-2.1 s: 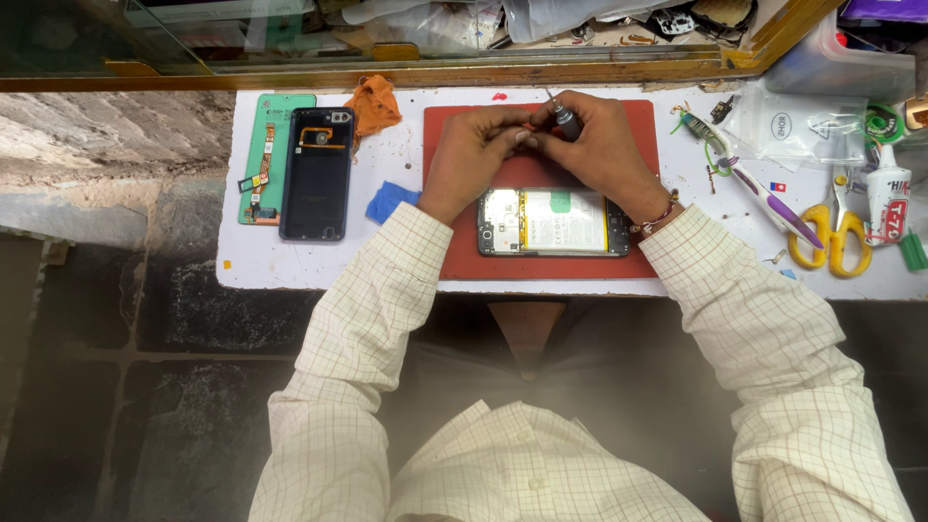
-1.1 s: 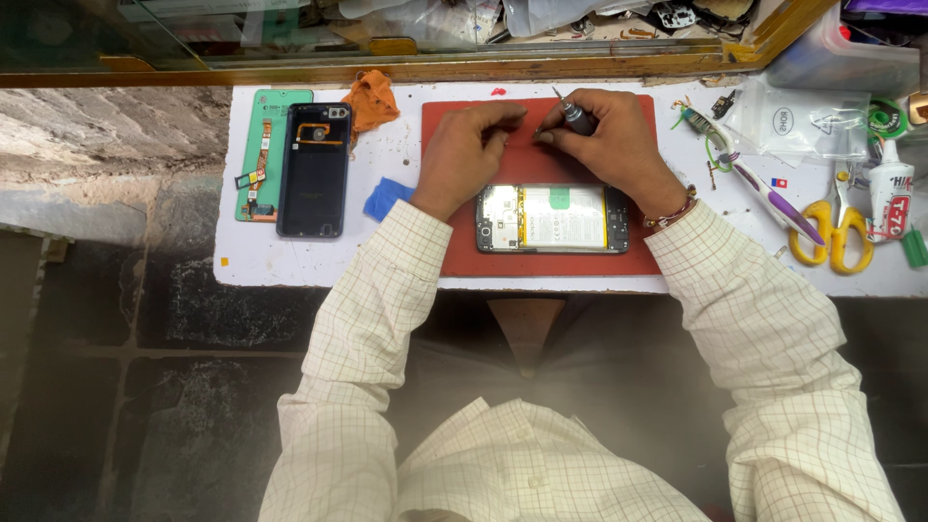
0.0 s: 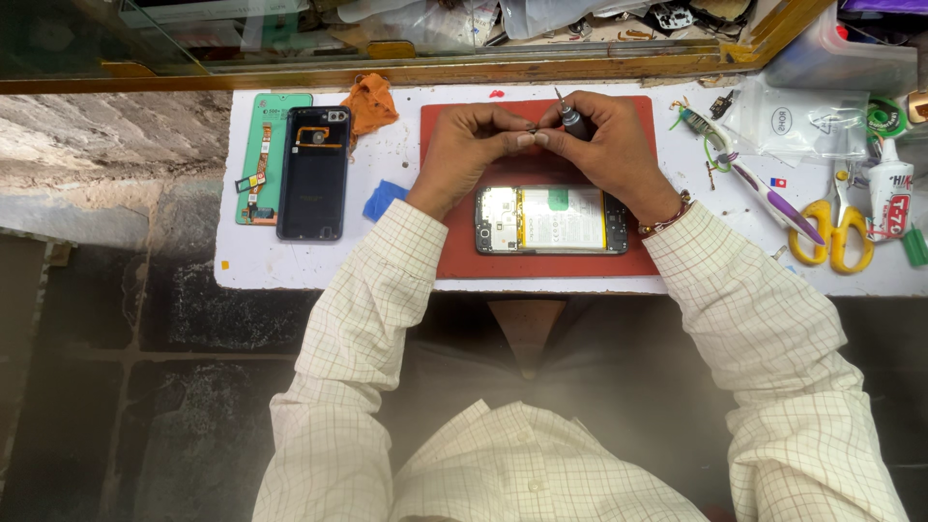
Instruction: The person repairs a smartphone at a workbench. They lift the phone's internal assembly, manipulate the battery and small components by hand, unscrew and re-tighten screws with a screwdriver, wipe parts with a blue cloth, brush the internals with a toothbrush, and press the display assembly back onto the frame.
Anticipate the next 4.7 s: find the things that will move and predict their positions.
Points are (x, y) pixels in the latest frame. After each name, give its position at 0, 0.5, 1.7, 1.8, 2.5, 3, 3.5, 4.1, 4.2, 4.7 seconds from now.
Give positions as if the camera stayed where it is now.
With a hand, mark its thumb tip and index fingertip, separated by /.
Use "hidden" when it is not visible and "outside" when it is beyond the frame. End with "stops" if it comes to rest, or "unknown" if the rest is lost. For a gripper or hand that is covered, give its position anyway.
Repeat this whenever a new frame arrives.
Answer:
left hand: (530, 135)/(534, 125) (534, 131)/(532, 124) (519, 143)/(512, 126) (526, 151)/(516, 129) (546, 152)/(516, 143) (534, 139)/(522, 138) (525, 146)/(516, 142) (505, 140)/(500, 141) (504, 140)/(500, 138) (525, 133)/(522, 131)
right hand: (535, 135)/(540, 126) (530, 136)/(535, 124) (538, 140)/(533, 121) (537, 140)/(531, 122) (536, 122)/(535, 125) (539, 129)/(539, 133) (529, 137)/(528, 134) (542, 118)/(545, 118) (542, 119)/(542, 119) (533, 132)/(532, 119)

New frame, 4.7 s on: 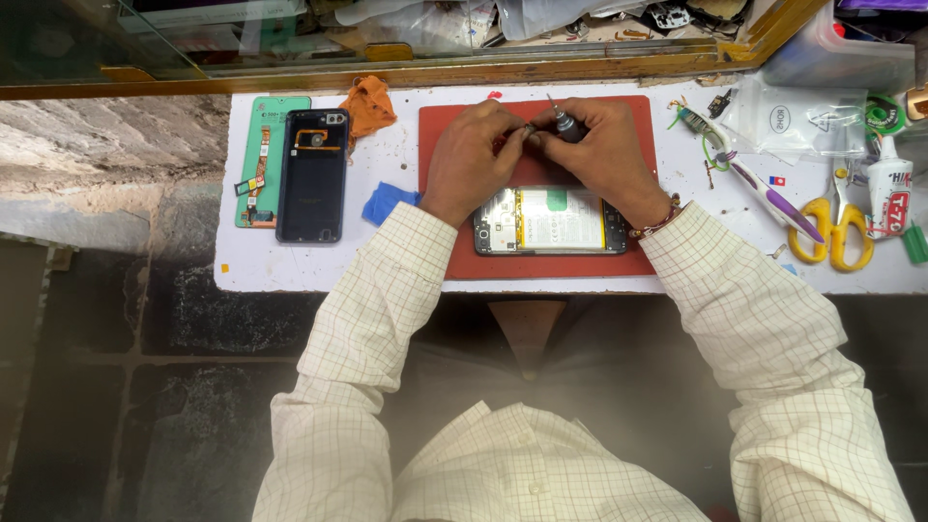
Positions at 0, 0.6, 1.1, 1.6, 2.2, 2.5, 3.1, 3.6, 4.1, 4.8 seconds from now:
gray precision screwdriver: (567, 125) (559, 132) (559, 131) (563, 129) (579, 111) (580, 110) (578, 109) (544, 117) (537, 125) (538, 124)
small silver magnet piece: (531, 132) (529, 140) (527, 141) (530, 141) (539, 133) (540, 130) (534, 128) (513, 110) stops
left hand: (524, 134)/(521, 132) (523, 139)/(513, 139) (518, 136)/(518, 127) (522, 140)/(519, 134) (499, 136)/(496, 134) (495, 132)/(498, 128) (523, 133)/(522, 119) (515, 108)/(513, 89) (522, 117)/(528, 98) (517, 109)/(516, 100)
right hand: (531, 132)/(530, 119) (535, 140)/(526, 124) (530, 139)/(530, 123) (536, 135)/(528, 124) (544, 119)/(543, 113) (547, 118)/(547, 113) (542, 120)/(542, 111) (538, 139)/(529, 73) (539, 145)/(520, 90) (542, 144)/(521, 90)

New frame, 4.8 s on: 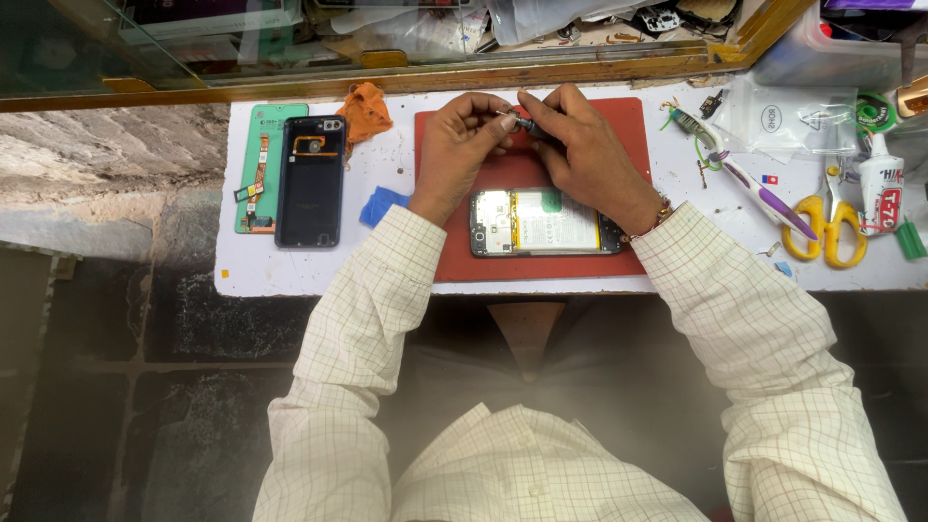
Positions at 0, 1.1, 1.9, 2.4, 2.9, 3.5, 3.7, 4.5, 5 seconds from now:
gray precision screwdriver: (534, 128) (606, 112) (628, 121) (636, 124) (601, 187) (581, 195) stops
small silver magnet piece: (512, 119) (558, 102) (582, 117) (588, 116) (549, 185) (530, 191) stops
left hand: (512, 113)/(511, 104) (444, 111)/(455, 95) (476, 148)/(462, 148) (461, 141)/(452, 149) (487, 192)/(464, 172) (504, 186)/(477, 167) stops
right hand: (538, 147)/(516, 94) (583, 116)/(595, 87) (614, 136)/(642, 99) (627, 136)/(649, 111) (597, 201)/(611, 177) (577, 206)/(591, 186) (575, 207)/(591, 186) (581, 195)/(594, 175) (573, 205)/(591, 185)

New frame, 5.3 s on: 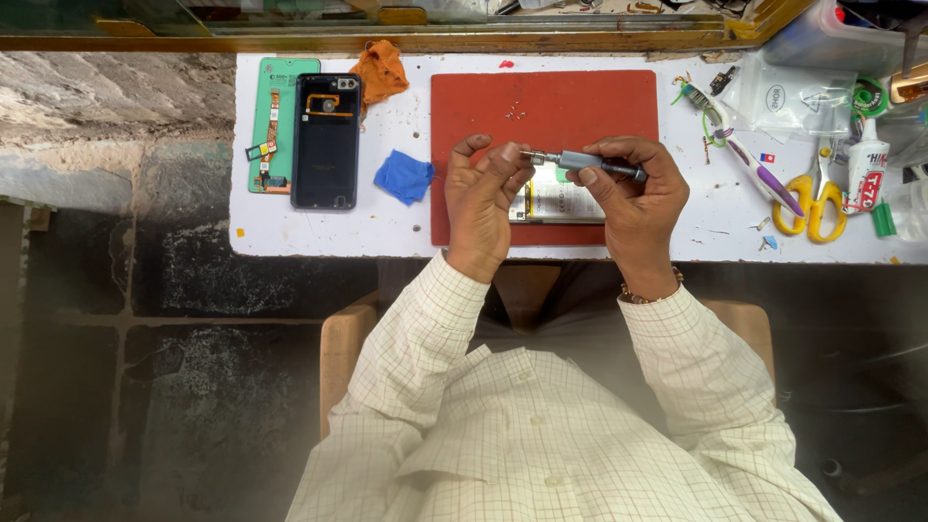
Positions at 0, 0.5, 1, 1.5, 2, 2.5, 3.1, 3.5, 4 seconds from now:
gray precision screwdriver: (586, 162) (599, 187) (570, 207) (566, 208) (538, 205) (533, 204) (530, 210) (574, 192) (630, 169)
small silver magnet piece: (536, 158) (553, 196) (543, 218) (540, 218) hidden hidden hidden hidden (587, 172)
left hand: (506, 151)/(486, 138) (506, 216)/(510, 202) (512, 229)/(520, 212) (512, 229)/(522, 213) (520, 228)/(508, 161) (528, 217)/(481, 119) (495, 195)/(496, 162) (516, 230)/(516, 214) (491, 152)/(485, 143)
right hand: (585, 170)/(605, 151) (595, 199)/(607, 170) (568, 220)/(572, 190) (561, 220)/(564, 194) (516, 227)/(520, 167) (506, 222)/(507, 168) (534, 221)/(497, 182) (529, 204)/(516, 176) (620, 165)/(635, 136)

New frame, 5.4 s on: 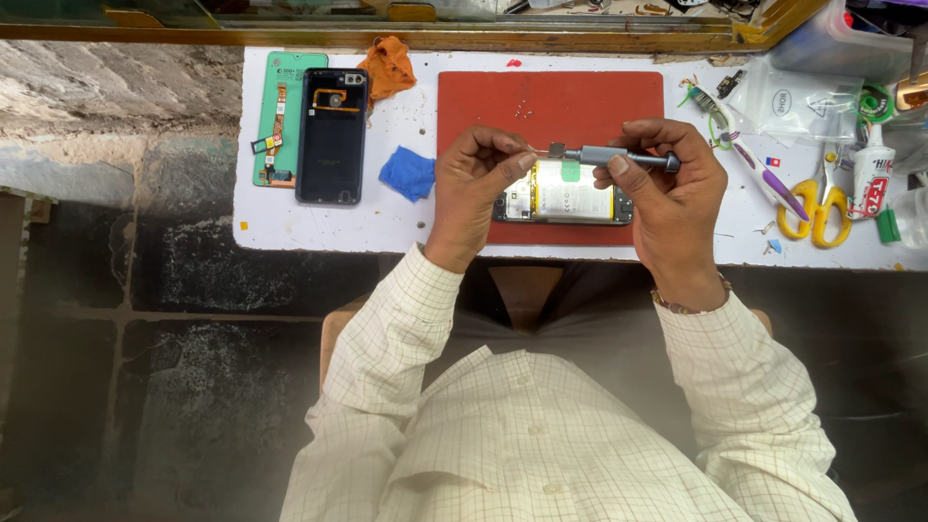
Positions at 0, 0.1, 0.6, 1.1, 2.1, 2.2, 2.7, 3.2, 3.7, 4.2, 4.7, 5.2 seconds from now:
gray precision screwdriver: (609, 155) (609, 158) (605, 163) (607, 161) (615, 155) (610, 154) (575, 166) (570, 166) (543, 163) stops
left hand: (527, 159)/(511, 151) (526, 157)/(509, 147) (527, 158)/(506, 147) (528, 160)/(507, 146) (506, 165)/(502, 156) (509, 196)/(503, 184) (525, 235)/(520, 205) (526, 235)/(521, 203) (523, 228)/(517, 195) (525, 167)/(458, 63) (500, 133)/(442, 63) (521, 227)/(515, 206)
right hand: (615, 161)/(631, 132) (612, 163)/(625, 135) (606, 169)/(622, 137) (608, 166)/(624, 134) (611, 161)/(638, 122) (604, 162)/(626, 124) (567, 178)/(574, 145) (560, 178)/(565, 146) (522, 181)/(531, 126) (512, 176)/(526, 110) (530, 180)/(526, 121) (539, 171)/(531, 136)

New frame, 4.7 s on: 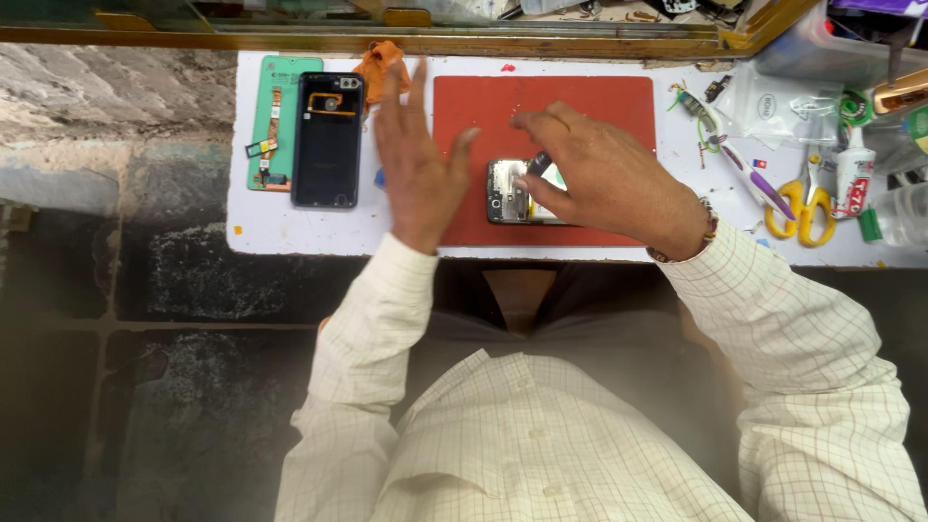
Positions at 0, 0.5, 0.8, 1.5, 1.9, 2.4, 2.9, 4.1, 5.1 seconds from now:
gray precision screwdriver: (538, 165) (538, 167) (536, 171) (645, 159) (638, 157) (625, 151) (612, 138) (601, 141) (564, 144)
small silver magnet piece: hidden hidden hidden (599, 160) (593, 157) (582, 151) (557, 133) (560, 148) hidden
left hand: (495, 137)/(437, 68) (516, 230)/(510, 210) (514, 231)/(508, 212) (512, 120)/(497, 117) (501, 118)/(488, 122) (490, 116)/(481, 91) (518, 123)/(498, 104) (505, 177)/(501, 166) (511, 218)/(508, 194)
right hand: (526, 183)/(520, 125) (534, 174)/(525, 140) (534, 180)/(522, 152) (632, 167)/(652, 130) (627, 165)/(648, 129) (616, 159)/(635, 126) (611, 145)/(636, 121) (589, 153)/(612, 112) (551, 160)/(555, 119)

